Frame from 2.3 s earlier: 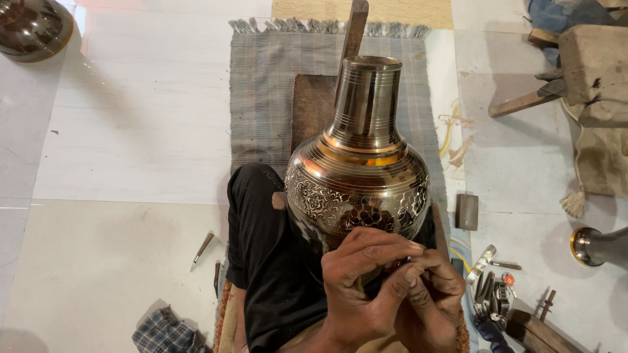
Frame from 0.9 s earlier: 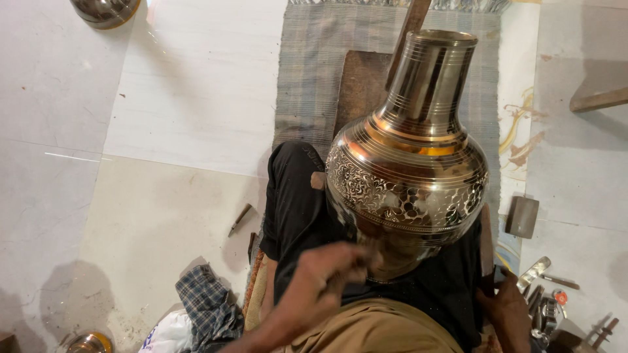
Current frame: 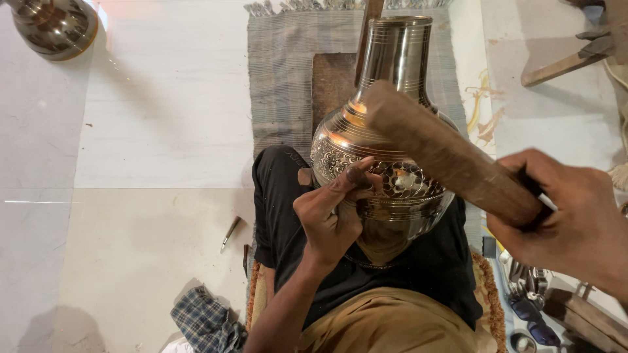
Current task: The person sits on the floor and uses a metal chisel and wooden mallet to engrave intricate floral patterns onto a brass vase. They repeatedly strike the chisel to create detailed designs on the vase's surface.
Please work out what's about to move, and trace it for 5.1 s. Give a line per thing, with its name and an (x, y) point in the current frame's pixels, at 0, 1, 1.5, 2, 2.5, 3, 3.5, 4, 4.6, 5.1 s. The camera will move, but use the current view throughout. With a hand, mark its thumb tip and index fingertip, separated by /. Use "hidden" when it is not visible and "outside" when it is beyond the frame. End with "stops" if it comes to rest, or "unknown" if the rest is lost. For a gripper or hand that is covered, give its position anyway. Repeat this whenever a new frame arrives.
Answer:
engraved brass vase: (386, 152) (390, 131) (389, 113) (390, 113) (385, 121) (387, 123) (390, 128) (388, 120) (384, 114) (387, 111)
dark-handled metal chisel: (355, 176) hidden hidden hidden hidden hidden (407, 165) (425, 143) (440, 169) (450, 171)
wooden mallet stick: (456, 159) (385, 159) (388, 153) (413, 153) (450, 151) (474, 154) (540, 116) (536, 159) (573, 185) (576, 187)
left hand: (354, 184)/(365, 161) (347, 180)/(358, 176) (348, 181)/(361, 170) (349, 189)/(365, 171) (359, 186)/(378, 160) (375, 187)/(390, 156) (377, 178)/(394, 147) (390, 173)/(408, 133) (396, 160)/(439, 146) (403, 152)/(450, 146)
right hand: (492, 216)/(494, 173) (501, 191)/(475, 157) (502, 193)/(483, 158) (507, 184)/(490, 157) (535, 180)/(528, 158) (554, 183)/(553, 158) (602, 154)/(616, 152) (506, 190)/(524, 182) (530, 203)/(545, 193) (538, 198)/(556, 200)

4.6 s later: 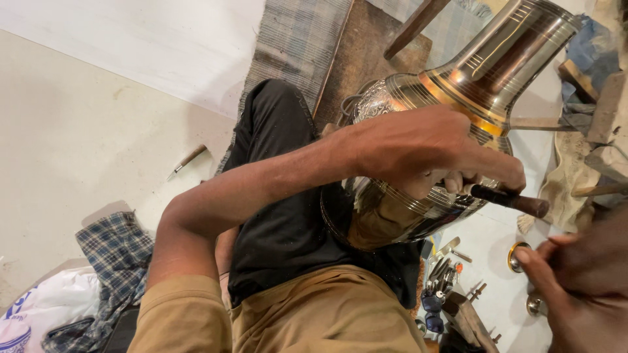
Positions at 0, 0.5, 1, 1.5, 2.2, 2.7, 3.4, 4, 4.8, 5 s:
engraved brass vase: (442, 110) (442, 107) (444, 109) (456, 134) (473, 140) (469, 143) (472, 143) (464, 144) (464, 144) (459, 146)
dark-handled metal chisel: (505, 199) (508, 203) (504, 207) (485, 211) (483, 221) (468, 221) (461, 201) (463, 192) (458, 191) (452, 195)
wooden mallet stick: (597, 260) (602, 264) (580, 226) (590, 289) (544, 305) (498, 272) (499, 252) (498, 218) (502, 237) (502, 240)
left hand: (449, 165)/(529, 178) (457, 160)/(530, 182) (454, 175)/(529, 190) (416, 184)/(511, 193) (438, 206)/(513, 208) (423, 190)/(493, 208) (412, 188)/(485, 189) (418, 177)/(483, 179) (407, 171)/(488, 178) (406, 169)/(481, 181)
right hand: (530, 254)/(548, 251) (543, 253)/(556, 261) (543, 259)/(563, 268) (536, 258)/(559, 265) (513, 299)/(529, 289) (503, 296)/(518, 286) (505, 278)/(519, 274) (487, 253)/(506, 239) (510, 273)/(521, 259) (499, 270)/(513, 257)

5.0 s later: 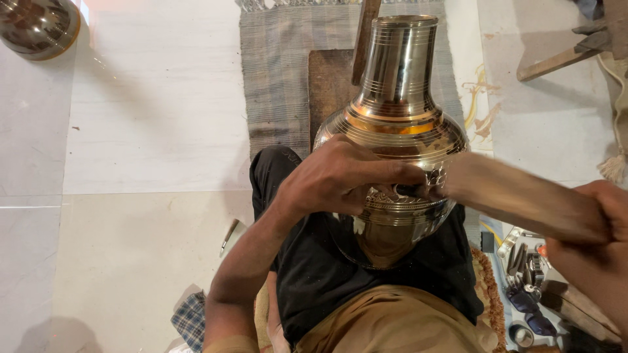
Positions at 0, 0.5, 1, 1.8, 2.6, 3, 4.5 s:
engraved brass vase: (392, 147) (393, 147) (393, 148) (401, 159) (400, 149) (401, 148) (388, 147)
dark-handled metal chisel: (410, 190) (420, 196) (419, 202) (430, 223) (402, 182) (405, 183) (409, 169)
wooden mallet stick: (525, 198) (583, 237) (585, 238) (584, 261) (493, 176) (494, 183) (570, 165)
left hand: (367, 184)/(419, 170) (362, 187)/(419, 177) (370, 188)/(426, 186) (378, 207)/(435, 198) (369, 181)/(416, 160) (370, 180)/(417, 165) (369, 164)/(411, 153)
right hand: (538, 232)/(546, 212) (544, 250)/(552, 226) (536, 244)/(556, 258) (541, 261)/(549, 240) (526, 205)/(533, 194) (534, 215)/(537, 194) (535, 201)/(542, 186)

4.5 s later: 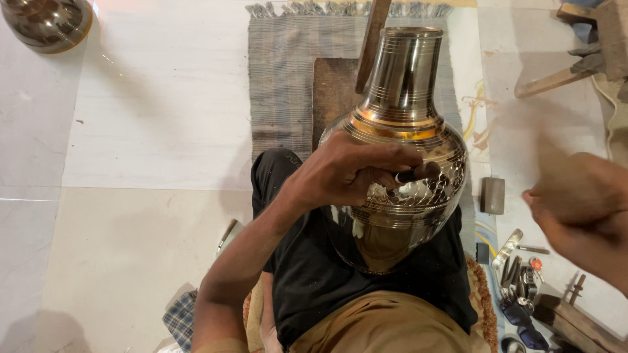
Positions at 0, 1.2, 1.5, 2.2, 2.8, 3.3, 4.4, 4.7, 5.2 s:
dark-handled metal chisel: (414, 175) (422, 184) (428, 190) (434, 180) (437, 174) (432, 172) (436, 183) (434, 185) (438, 195)
wooden mallet stick: (569, 181) (522, 207) (594, 231) (550, 205) (617, 220) (538, 187) (595, 208) (546, 220) (604, 264)
left hand: (376, 169)/(417, 158) (390, 180)/(431, 170) (383, 189)/(430, 171) (398, 173)/(437, 163) (394, 177)/(432, 156) (400, 163)/(437, 153) (393, 179)/(438, 162) (392, 174)/(447, 167) (388, 186)/(437, 174)
right hand: (535, 215)/(541, 200) (538, 238)/(549, 225) (542, 238)/(553, 240) (552, 234)/(566, 237) (561, 214)/(573, 219) (525, 231)/(535, 218) (547, 232)/(558, 239) (550, 236)/(559, 244) (545, 243)/(556, 246)

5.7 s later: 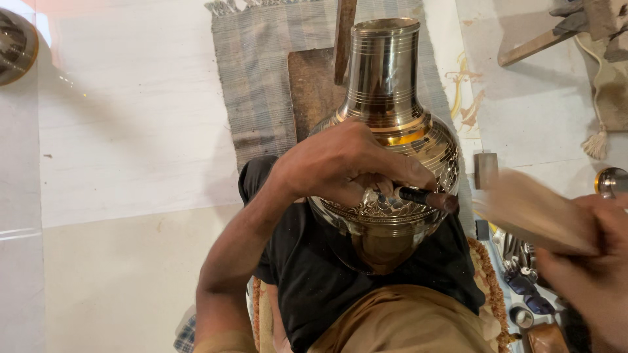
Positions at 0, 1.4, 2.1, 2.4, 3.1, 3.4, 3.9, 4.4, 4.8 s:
engraved brass vase: (387, 152) (389, 169) (384, 166) (382, 164) (381, 168) stops
dark-handled metal chisel: (424, 198) (420, 170) (425, 173) (425, 173) (424, 183) (423, 185) (426, 190) (423, 190) (418, 168)
wooden mallet stick: (540, 214) (514, 182) (551, 167) (535, 188) (588, 212) (513, 196) (578, 228) (539, 204) (574, 172)
left hand: (375, 179)/(421, 179) (369, 169)/(423, 147) (374, 165)/(422, 151) (369, 165)/(422, 154) (369, 173)/(423, 162) (376, 172)/(427, 164) (381, 174)/(432, 176) (379, 174)/(422, 175) (360, 163)/(416, 154)
right hand: (536, 246)/(546, 217) (534, 234)/(539, 214) (526, 203)/(535, 199) (528, 219)/(532, 209) (522, 219)/(532, 218) (514, 232)/(524, 222) (520, 231)/(528, 227) (522, 232)/(526, 220) (513, 195)/(522, 199)

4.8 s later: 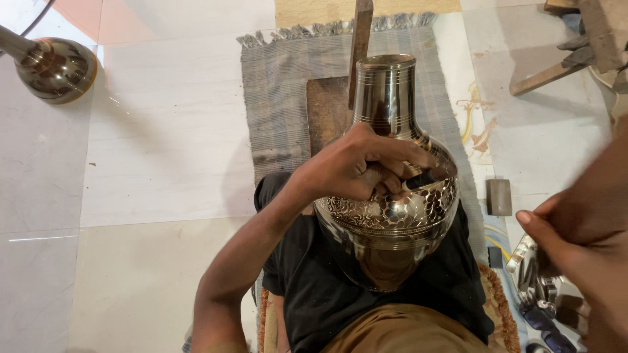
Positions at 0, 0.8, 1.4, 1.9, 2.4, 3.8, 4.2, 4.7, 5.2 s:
dark-handled metal chisel: (424, 178) (408, 147) (378, 152) (382, 160) (380, 168) (379, 165) (381, 171) (387, 170) (395, 168)
wooden mallet stick: (594, 191) (514, 189) (547, 209) (464, 142) (427, 138) (433, 113) (412, 133) (451, 114) (446, 115)
left hand: (372, 173)/(421, 165) (390, 162)/(411, 135) (363, 165)/(378, 134) (353, 166)/(380, 138) (356, 171)/(382, 142) (347, 179)/(379, 151) (357, 172)/(382, 147) (356, 173)/(389, 158) (361, 170)/(397, 157)
right hand: (530, 214)/(540, 218) (519, 237)/(519, 218) (488, 267)/(461, 240) (476, 208)/(486, 176) (488, 175)/(482, 149) (472, 180)/(482, 158) (466, 189)/(473, 171) (470, 174)/(480, 154) (483, 181)/(498, 161)

